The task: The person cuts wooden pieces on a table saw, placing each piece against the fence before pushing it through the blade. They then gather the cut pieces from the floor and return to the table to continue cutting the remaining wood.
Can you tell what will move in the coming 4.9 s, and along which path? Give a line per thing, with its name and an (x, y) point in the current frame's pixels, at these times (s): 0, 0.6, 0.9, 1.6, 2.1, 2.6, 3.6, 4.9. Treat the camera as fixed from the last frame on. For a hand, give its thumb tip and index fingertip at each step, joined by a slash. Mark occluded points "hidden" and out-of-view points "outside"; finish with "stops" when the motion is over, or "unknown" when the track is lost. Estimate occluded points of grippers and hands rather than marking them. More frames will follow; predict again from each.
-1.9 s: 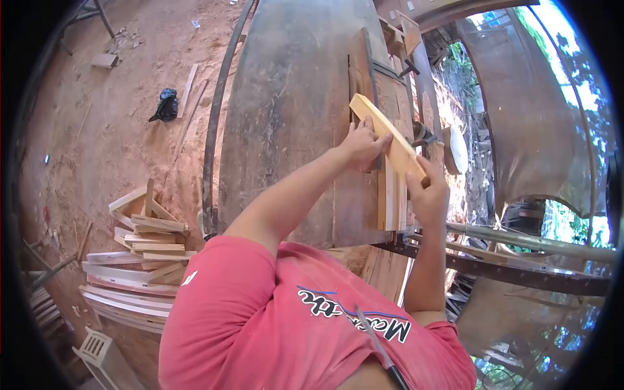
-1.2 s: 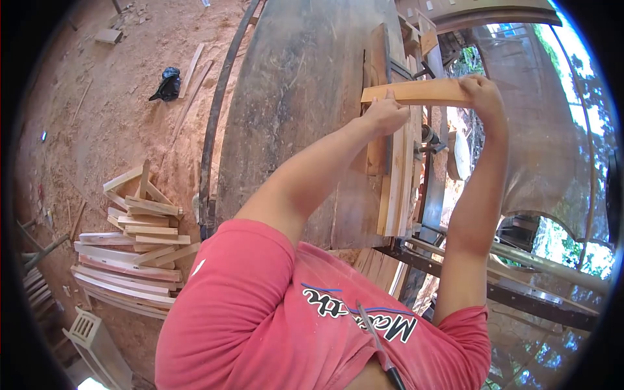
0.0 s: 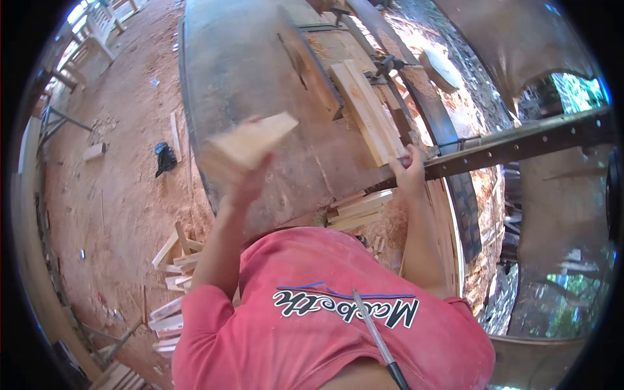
short pale wooden slat: (249, 146) (202, 286) (199, 249) stops
short pale wooden slat: (375, 109) (372, 105) (381, 116) (335, 147) (335, 133) (327, 116) (323, 107) (328, 37)
left hand: (273, 150)/(260, 124) (175, 292)/(183, 296) (157, 271)/(165, 276) (340, 138)/(330, 124) (335, 129)/(328, 136) (327, 110)/(326, 116) (326, 107)/(322, 115) (316, 58)/(321, 67)
right hand: (393, 158)/(407, 147) (387, 128)/(396, 128) (403, 145)/(394, 149) (359, 186)/(376, 168) (352, 192)/(356, 162) (343, 168)/(347, 140) (339, 157)/(343, 130) (340, 6)/(338, 7)

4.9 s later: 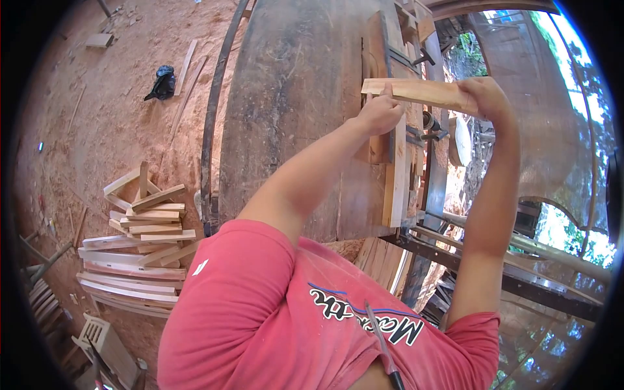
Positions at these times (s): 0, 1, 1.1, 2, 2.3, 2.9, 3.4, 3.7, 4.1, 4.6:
short pale wooden slat: (421, 93) (377, 177) (395, 210) (366, 172) (368, 157) (369, 148) (369, 147) (380, 149) (408, 127) (423, 90)
left hand: (402, 109)/(396, 115) (362, 186)/(362, 180) (386, 219)/(390, 210) (370, 180)/(360, 175) (372, 165)/(363, 161) (372, 155)/(364, 152) (372, 153)/(366, 150) (373, 143)/(369, 142) (385, 126)/(382, 126) (398, 106)/(393, 111)
right hand: (463, 89)/(457, 84) (385, 238)/(399, 217) (420, 262)/(431, 236) (358, 233)/(374, 208) (361, 220)/(375, 195) (362, 210)/(376, 185) (361, 207)/(376, 182) (385, 204)/(396, 176) (440, 155)/(434, 137) (461, 81)/(457, 85)

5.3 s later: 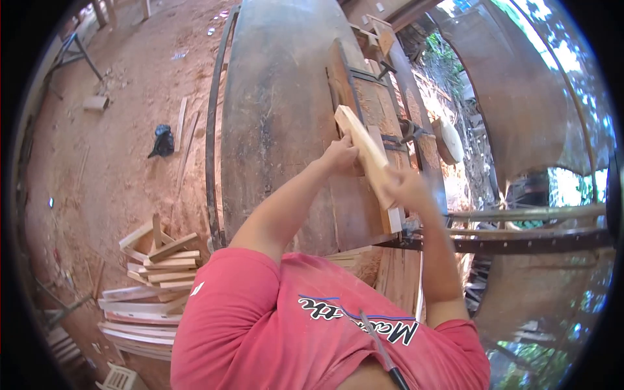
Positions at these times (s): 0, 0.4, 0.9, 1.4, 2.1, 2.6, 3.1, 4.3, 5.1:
short pale wooden slat: (368, 154) (339, 197) (248, 213) (195, 290) hidden hidden hidden hidden hidden
short yellowish wooden slat: (387, 190) (387, 190) (381, 172) (394, 185) (354, 183) (353, 176) (352, 166) (375, 130) (377, 82)
left hand: (355, 148)/(345, 132) (349, 215)/(340, 215) (243, 226)/(253, 220) (168, 288)/(173, 286) (344, 188)/(333, 181) (357, 186)/(349, 190) (356, 177)/(350, 180) (363, 138)/(361, 144) (367, 108)/(367, 116)
right hand: (386, 184)/(388, 170) (346, 252)/(355, 232) (380, 205)/(398, 195) (394, 207)/(387, 207) (359, 232)/(377, 210) (356, 234)/(366, 210) (356, 224)/(365, 200) (404, 135)/(404, 128) (402, 53)/(403, 58)

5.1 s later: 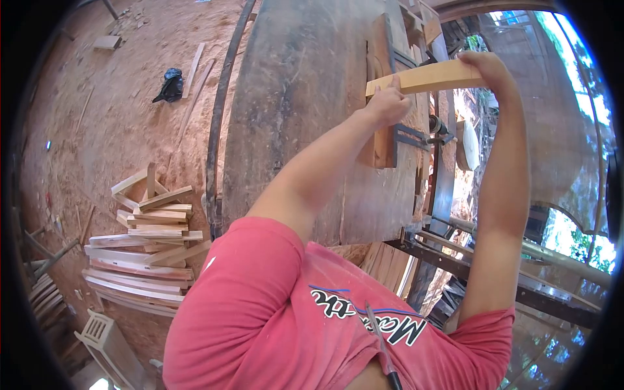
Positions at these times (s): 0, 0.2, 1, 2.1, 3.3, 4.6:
short yellowish wooden slat: (426, 77) (419, 115) (379, 171) (374, 158) (415, 124) (377, 174)
left hand: (407, 102)/(404, 109) (397, 134)/(390, 130) (387, 184)/(374, 180) (380, 161)/(369, 160) (393, 127)/(389, 130) (369, 195)/(363, 182)
right hand: (464, 57)/(462, 62) (452, 129)/(455, 124) (366, 233)/(383, 223) (366, 216)/(380, 194) (449, 135)/(446, 131) (373, 225)/(383, 214)

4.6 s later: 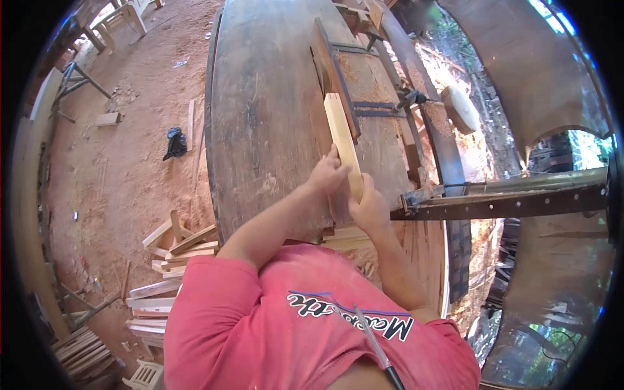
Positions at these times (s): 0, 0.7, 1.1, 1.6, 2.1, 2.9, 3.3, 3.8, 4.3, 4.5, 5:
short yellowish wooden slat: (344, 146) (291, 207) (234, 304) (211, 315) hidden hidden hidden hidden hidden hidden hidden
bundle of wooden slats: (349, 239) (349, 239) (349, 239) (349, 239) (349, 239) (355, 234) (353, 235) (349, 236) (350, 262) (355, 271) (354, 266)
left hand: (346, 169)/(341, 162) (291, 244)/(293, 245) (251, 308)/(253, 311) (239, 325)/(240, 324) (337, 290)/(327, 287) (350, 234)/(351, 221) (348, 232)/(349, 222) (349, 228)/(346, 221) (352, 250)/(343, 251) (351, 255)/(343, 261) (349, 251)/(345, 256)
right hand: (354, 192)/(363, 180) (387, 280)/(385, 282) (392, 312)/(392, 314) (397, 303)/(395, 300) (398, 287)/(395, 290) (360, 248)/(350, 242) (362, 247)/(353, 240) (358, 246)/(348, 239) (358, 267)/(349, 265) (366, 271)/(358, 269) (365, 260)/(356, 262)

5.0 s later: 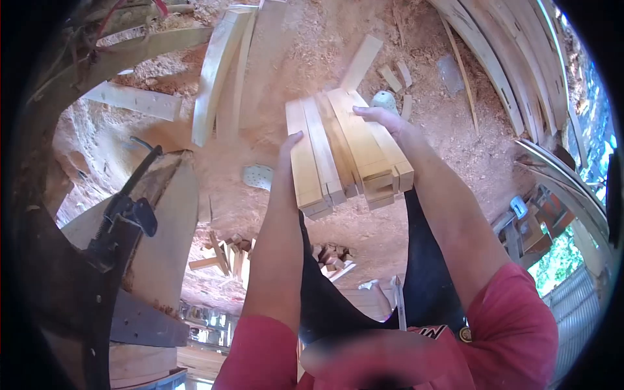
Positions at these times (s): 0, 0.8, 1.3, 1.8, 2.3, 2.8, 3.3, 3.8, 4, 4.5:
bundle of wooden slats: (346, 148) outside outside hidden hidden hidden hidden hidden hidden hidden
left hand: (303, 135)/(315, 134) outside outside unknown
right hand: (355, 113)/(347, 122) outside unknown

